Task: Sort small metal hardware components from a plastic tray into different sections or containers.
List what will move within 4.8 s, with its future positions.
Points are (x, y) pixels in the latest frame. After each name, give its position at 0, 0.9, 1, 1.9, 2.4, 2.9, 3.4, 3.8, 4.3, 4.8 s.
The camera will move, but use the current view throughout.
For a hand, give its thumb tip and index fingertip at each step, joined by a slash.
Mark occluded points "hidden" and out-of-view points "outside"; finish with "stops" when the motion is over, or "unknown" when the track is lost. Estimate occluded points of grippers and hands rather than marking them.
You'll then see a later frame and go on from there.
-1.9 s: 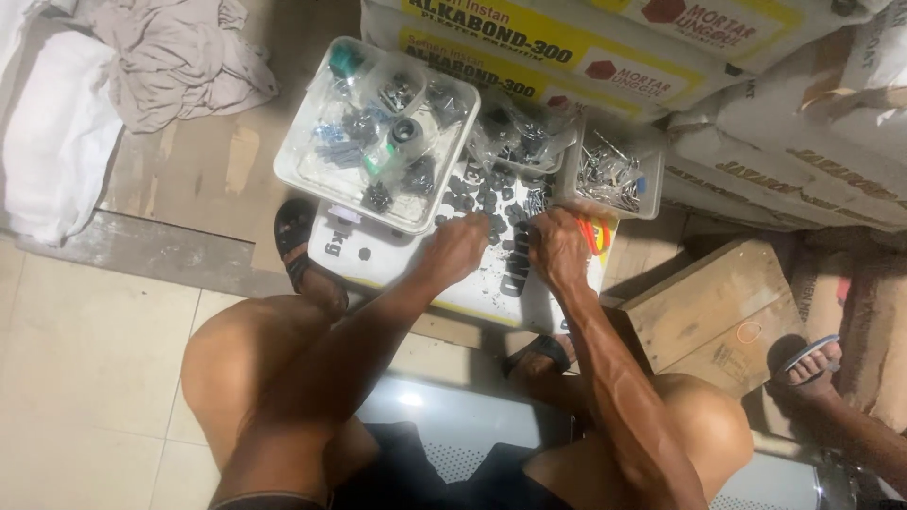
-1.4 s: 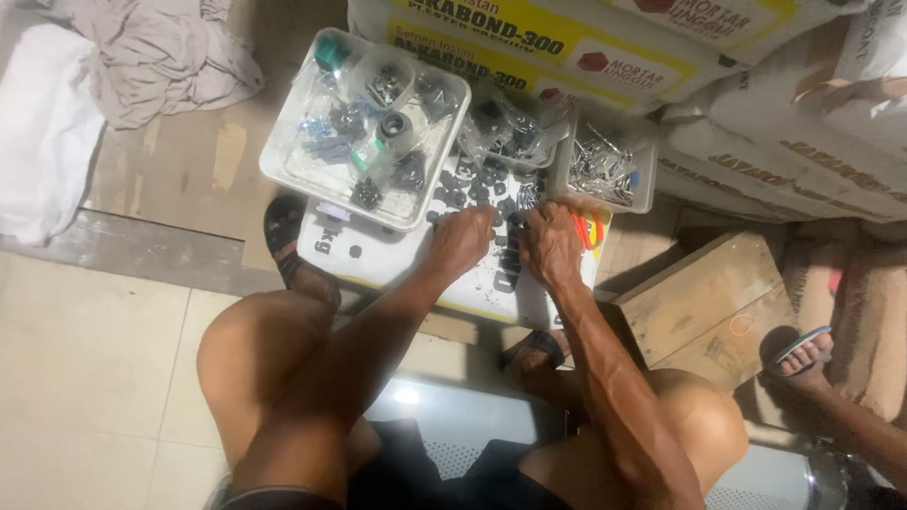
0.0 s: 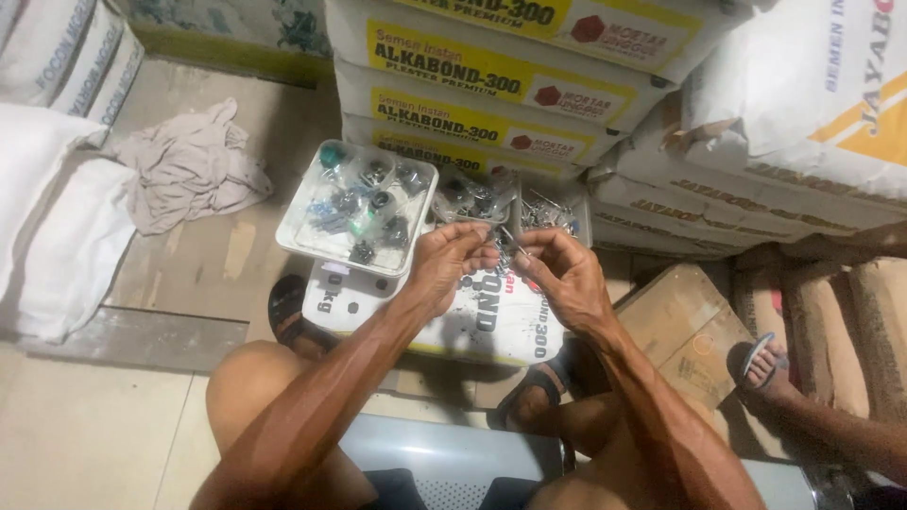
left hand: (482, 235)/(484, 228) (484, 221)/(488, 215) (481, 224)/(488, 221) (466, 311)/(473, 318) (461, 307)/(464, 307) (461, 265)/(467, 266) (471, 272)/(471, 264) (456, 254)/(458, 250) (469, 254)/(474, 249) (453, 272)/(455, 279)
right hand: (519, 261)/(519, 238) (508, 239)/(504, 226) (505, 242)/(502, 228) (461, 256)/(465, 248) (466, 280)/(466, 279) (489, 255)/(484, 257) (505, 282)/(498, 278) (491, 263)/(484, 254) (480, 257)/(476, 249) (486, 268)/(488, 263)

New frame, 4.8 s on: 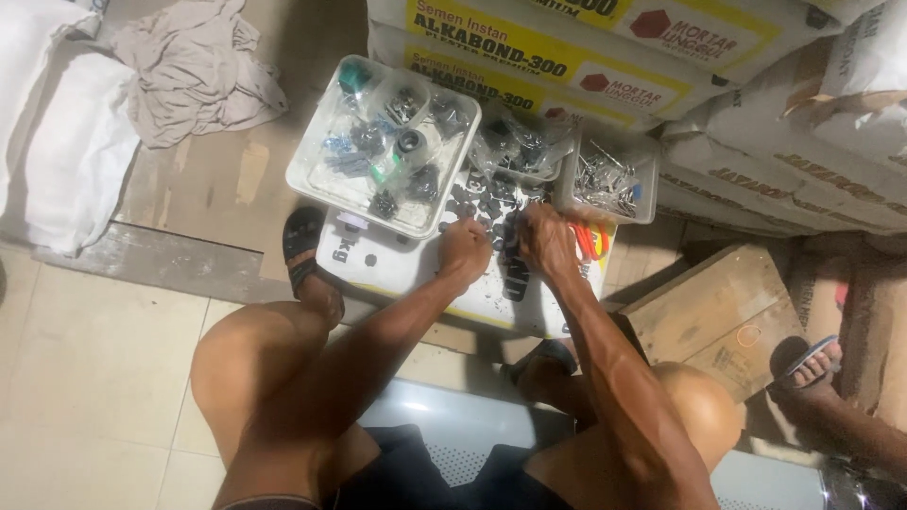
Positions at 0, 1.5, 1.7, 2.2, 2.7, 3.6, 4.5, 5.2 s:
small metal screw: hidden hidden hidden hidden hidden hidden (544, 208) (524, 213)
left hand: (481, 231)/(483, 238) (489, 219)/(493, 215) (490, 221)/(496, 217) (495, 222)/(506, 223) (488, 260)/(489, 253) (480, 243)/(486, 242) (521, 202)/(518, 195) (513, 199)/(508, 193)
right hand: (520, 231)/(524, 225) (518, 240)/(510, 231) (517, 242)/(509, 235) (501, 232)/(501, 218) (547, 202)/(541, 198) (550, 235)/(549, 226) (555, 213)/(553, 202) (535, 220)/(530, 205)

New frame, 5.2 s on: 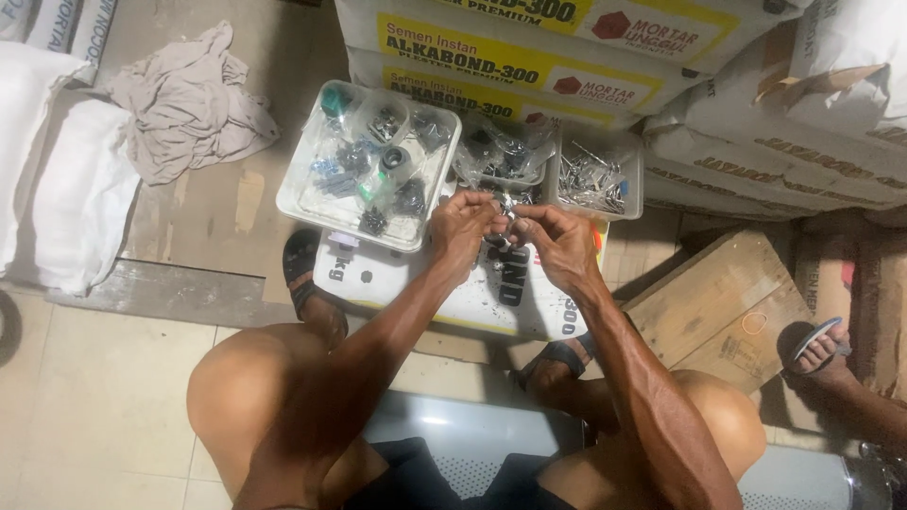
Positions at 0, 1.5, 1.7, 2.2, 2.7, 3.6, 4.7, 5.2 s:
small metal screw: hidden hidden (527, 226) (515, 218) (509, 224) hidden hidden hidden
left hand: (497, 204)/(493, 198) (489, 248)/(489, 253) (489, 232)/(493, 240) (497, 208)/(494, 197) (494, 210)/(497, 202) (489, 258)/(488, 259) (486, 217)/(482, 206) (498, 228)/(503, 222)
right hand: (519, 223)/(513, 208) (523, 250)/(526, 244) (534, 234)/(528, 224) (525, 226)/(522, 215) (517, 231)/(514, 223) (536, 242)/(536, 230) (522, 229)/(513, 218) (511, 233)/(507, 224)

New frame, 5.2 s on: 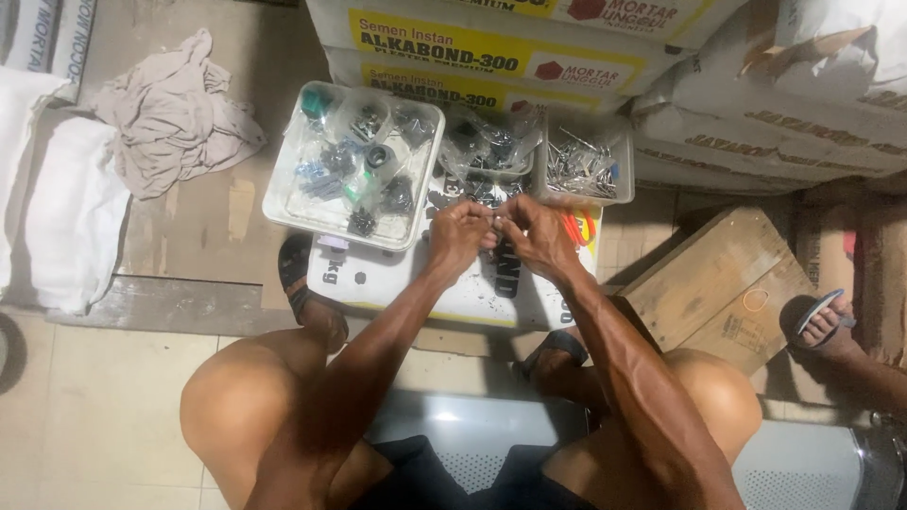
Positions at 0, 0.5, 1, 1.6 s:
left hand: (487, 223)/(492, 216) (468, 242)/(472, 243) (486, 253)/(493, 249) (481, 224)/(487, 231)
right hand: (500, 226)/(496, 218) (506, 220)/(503, 210) (533, 244)/(532, 239) (523, 230)/(519, 235)

